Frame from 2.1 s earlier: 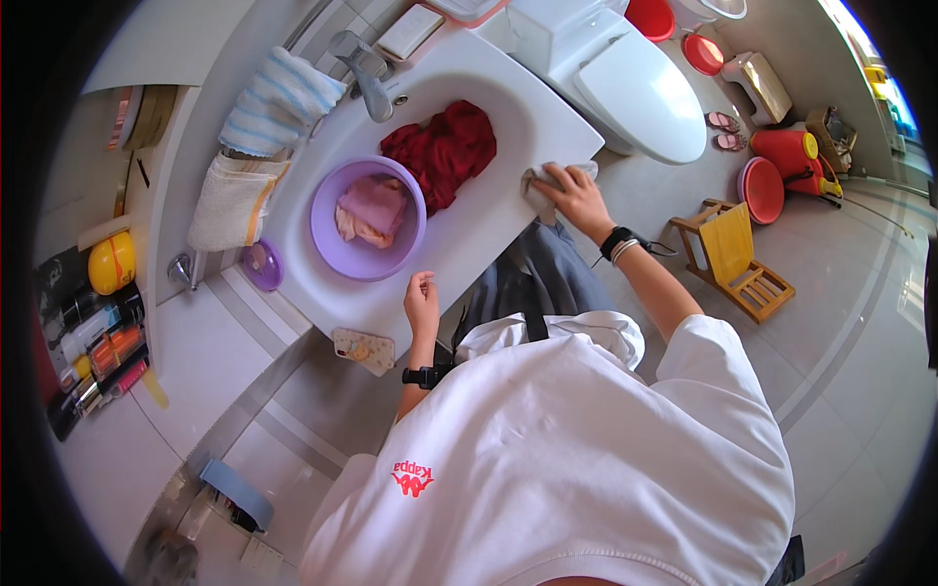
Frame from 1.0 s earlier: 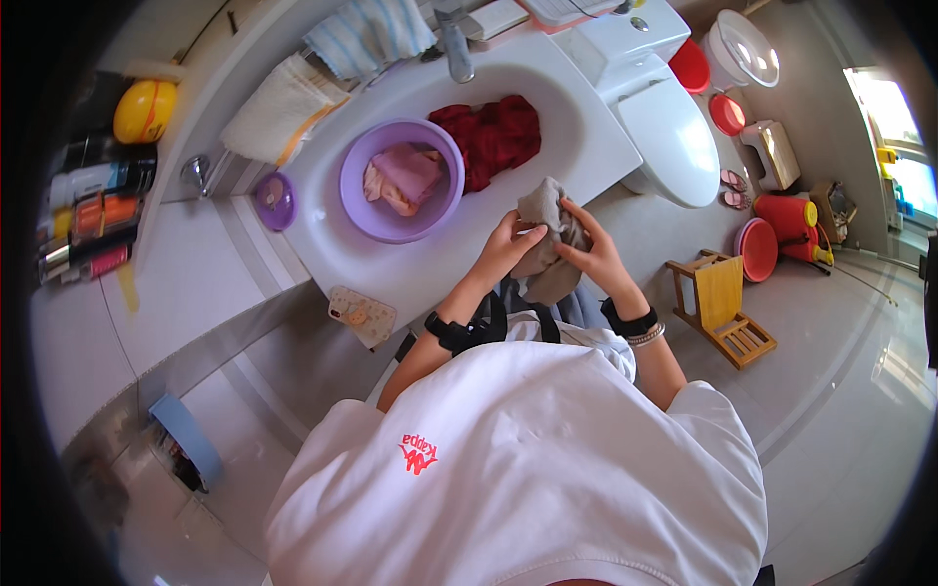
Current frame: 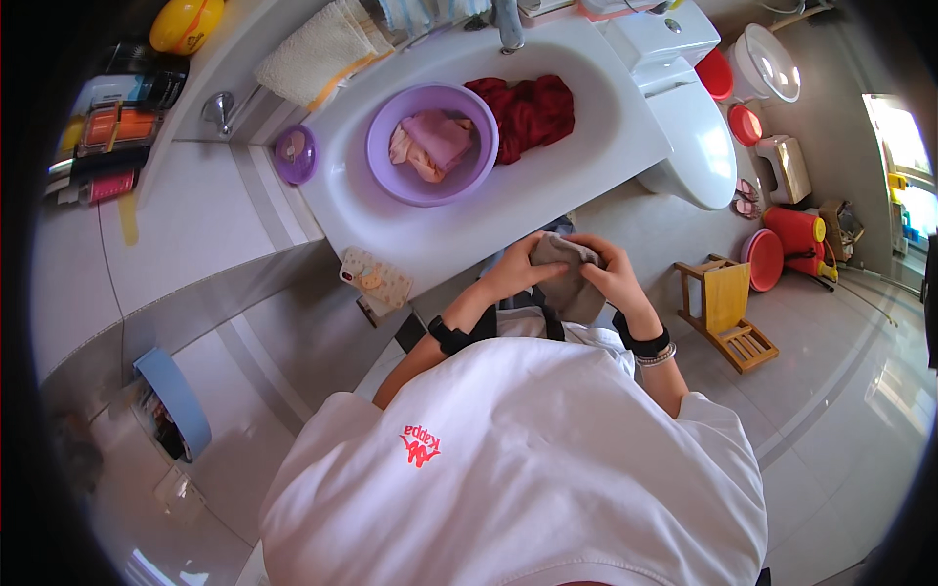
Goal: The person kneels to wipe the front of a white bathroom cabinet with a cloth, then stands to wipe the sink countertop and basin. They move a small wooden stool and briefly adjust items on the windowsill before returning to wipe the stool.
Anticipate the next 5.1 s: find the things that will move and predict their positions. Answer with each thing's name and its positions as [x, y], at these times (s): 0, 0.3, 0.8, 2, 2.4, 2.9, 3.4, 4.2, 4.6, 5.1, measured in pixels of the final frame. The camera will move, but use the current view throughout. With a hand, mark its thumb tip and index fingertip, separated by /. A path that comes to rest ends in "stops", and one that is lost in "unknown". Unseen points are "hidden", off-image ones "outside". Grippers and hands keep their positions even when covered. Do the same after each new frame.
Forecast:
grey cleaning cloth: [564, 267] [535, 266] [469, 258] [654, 153] [621, 159] [676, 119] [643, 134] [584, 46] [608, 78] [646, 146]
left hand: [564, 267]/[562, 243] [523, 246]/[523, 234] [405, 256]/[412, 255] [448, 237]/[449, 235] [492, 207]/[489, 193] [476, 207]/[472, 199] [479, 209]/[475, 202] stops
right hand: [579, 266]/[567, 238] [553, 269]/[561, 231] [445, 285]/[428, 263] [640, 168]/[655, 145] [607, 172]/[616, 143] [683, 114]/[694, 105] [625, 151]/[623, 117] [570, 54]/[561, 28] [605, 91]/[601, 62] [627, 162]/[626, 131]

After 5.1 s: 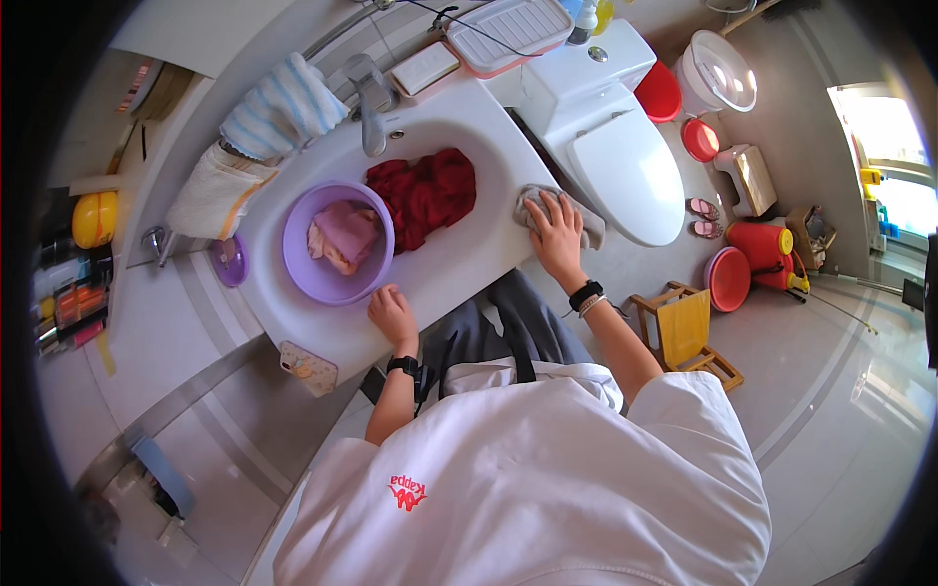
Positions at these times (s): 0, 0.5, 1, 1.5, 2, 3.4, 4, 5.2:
grey cleaning cloth: [551, 214] [450, 307] [448, 307] [430, 315] [411, 325] [324, 343] [462, 295] [365, 332]
phone in patterned case: [308, 368] [308, 368] [308, 368] [311, 353] [307, 382] [334, 423] [314, 372] [311, 380]
left hand: [394, 292]/[393, 288] [366, 345]/[364, 336] [311, 362]/[296, 356] [329, 336]/[288, 343] [314, 359]/[284, 362] [343, 413]/[318, 400] [324, 356]/[288, 347] [318, 364]/[282, 353]
right hand: [533, 233]/[527, 202] [432, 334]/[413, 313] [434, 327]/[418, 303] [422, 336]/[404, 315] [405, 351]/[379, 340] [325, 366]/[297, 358] [446, 314]/[434, 287] [355, 363]/[333, 347]

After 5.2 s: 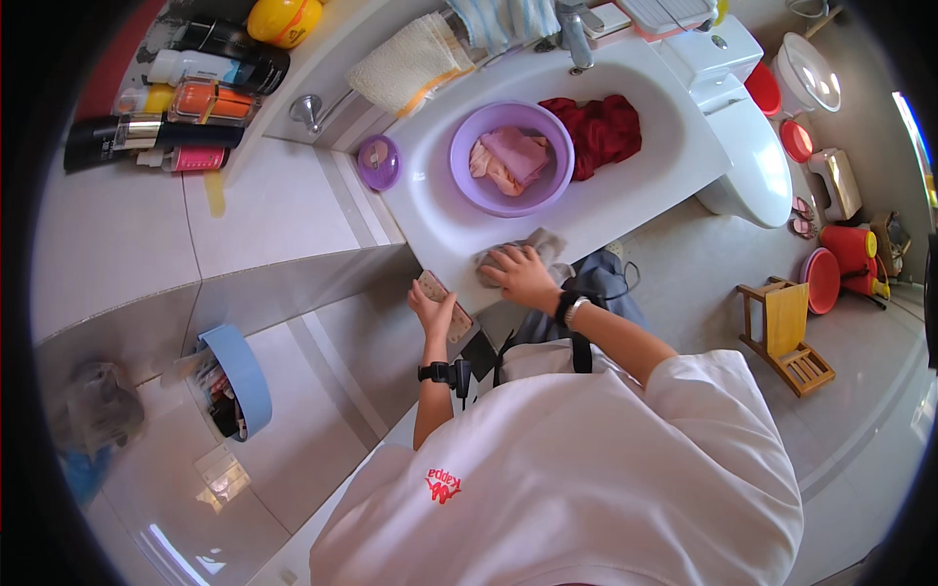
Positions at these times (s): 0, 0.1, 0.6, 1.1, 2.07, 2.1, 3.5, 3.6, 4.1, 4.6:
grey cleaning cloth: [523, 255] [554, 250] [658, 215] [639, 227] [716, 160] [717, 162] [729, 387] [731, 394] [736, 413] [749, 427]
phone in patterned case: [446, 306] [447, 300] [438, 284] [432, 285] [433, 282] [433, 280] hidden hidden hidden hidden
left hand: [453, 293]/[411, 279] [456, 288]/[414, 274] [453, 269]/[406, 258] [445, 267]/[398, 259] [422, 260]/[404, 254] [425, 259]/[409, 252] [668, 237]/[670, 238] [689, 239]/[689, 240] [753, 265]/[752, 265] [786, 268]/[784, 268]
right hand: [505, 288]/[485, 267] [533, 283]/[516, 258] [645, 235]/[642, 203] [626, 243]/[618, 215] [719, 160]/[724, 149] [720, 165]/[725, 154] [753, 394]/[740, 387] [753, 400]/[743, 395] [756, 421]/[750, 414] [764, 419]/[760, 419]

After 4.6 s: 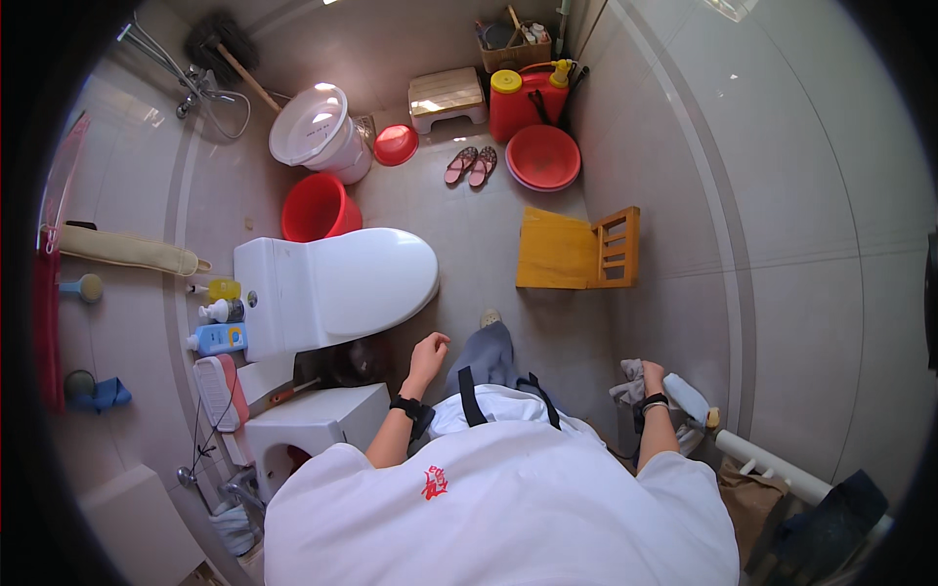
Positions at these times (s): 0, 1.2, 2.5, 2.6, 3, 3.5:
grey cleaning cloth: [630, 384] [625, 293] [567, 247] [559, 241] [525, 223] [491, 209]
small wooden stool with backrest: [575, 249] [572, 253] [527, 223] [519, 221] [478, 203] [448, 191]
left hand: [443, 344]/[446, 341] [456, 318]/[457, 317] [428, 266]/[433, 263] [419, 267]/[423, 262] [402, 283]/[405, 274] [409, 294]/[409, 285]
right hand: [633, 359]/[632, 360] [621, 274]/[632, 268] [558, 225]/[573, 232] [550, 219]/[565, 226] [510, 200]/[527, 207] [474, 188]/[493, 191]

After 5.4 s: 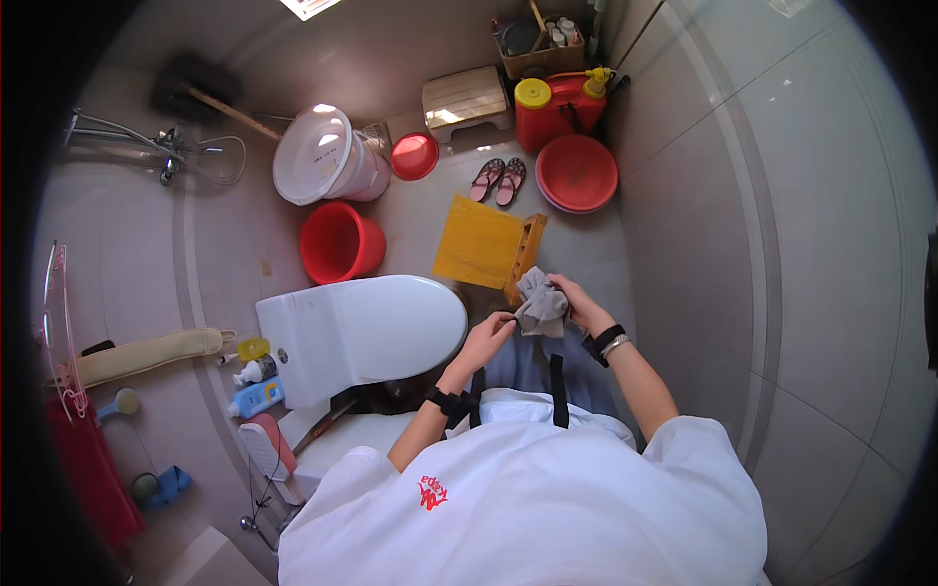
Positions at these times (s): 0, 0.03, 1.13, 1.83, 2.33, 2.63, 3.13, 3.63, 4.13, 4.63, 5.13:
grey cleaning cloth: [541, 303] [543, 304] [646, 329] [659, 308] [649, 299] [647, 275] [572, 261] [528, 266] [534, 269] [530, 263] [497, 249]
left hand: [508, 324]/[509, 321] [519, 320]/[520, 317] [628, 328]/[639, 315] [620, 284]/[624, 266] [648, 269]/[646, 276] [642, 253]/[642, 253] [564, 231]/[569, 235] [518, 239]/[518, 239] [517, 241]/[512, 244] [503, 234]/[501, 240] [462, 222]/[467, 230]
right hand: [549, 275]/[537, 281] [554, 279]/[541, 283] [665, 327]/[654, 305] [679, 315]/[681, 310] [649, 307]/[660, 289] [634, 311]/[637, 290] [747, 464]/[768, 445] [779, 573]/[853, 542] [763, 243]/[748, 232] [704, 185]/[694, 184] [699, 105]/[688, 105]

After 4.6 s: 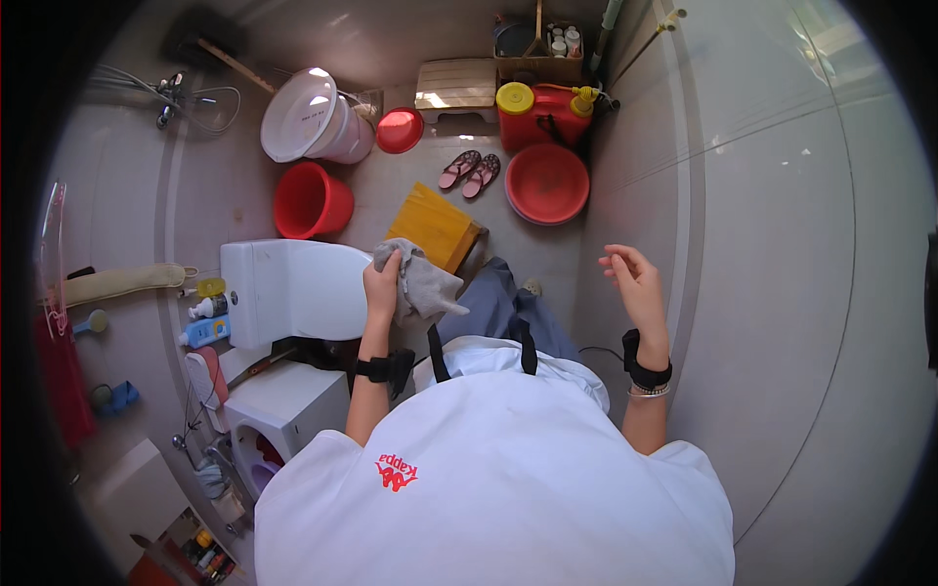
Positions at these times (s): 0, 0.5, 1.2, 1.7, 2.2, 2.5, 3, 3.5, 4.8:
grey cleaning cloth: [419, 283] [392, 263] [407, 290] [373, 268] [358, 188] [365, 176] [369, 173] [375, 177] [381, 178]
left hand: [397, 252]/[400, 254] [365, 232]/[374, 238] [384, 266]/[390, 270] [349, 240]/[358, 243] [329, 171]/[343, 174] [336, 160]/[350, 164] [341, 159]/[353, 165] [351, 163]/[361, 169] [359, 162]/[368, 169]
right hand: [617, 254]/[608, 248] [651, 160]/[640, 156] [673, 43]/[665, 40] outside outside outside outside outside outside

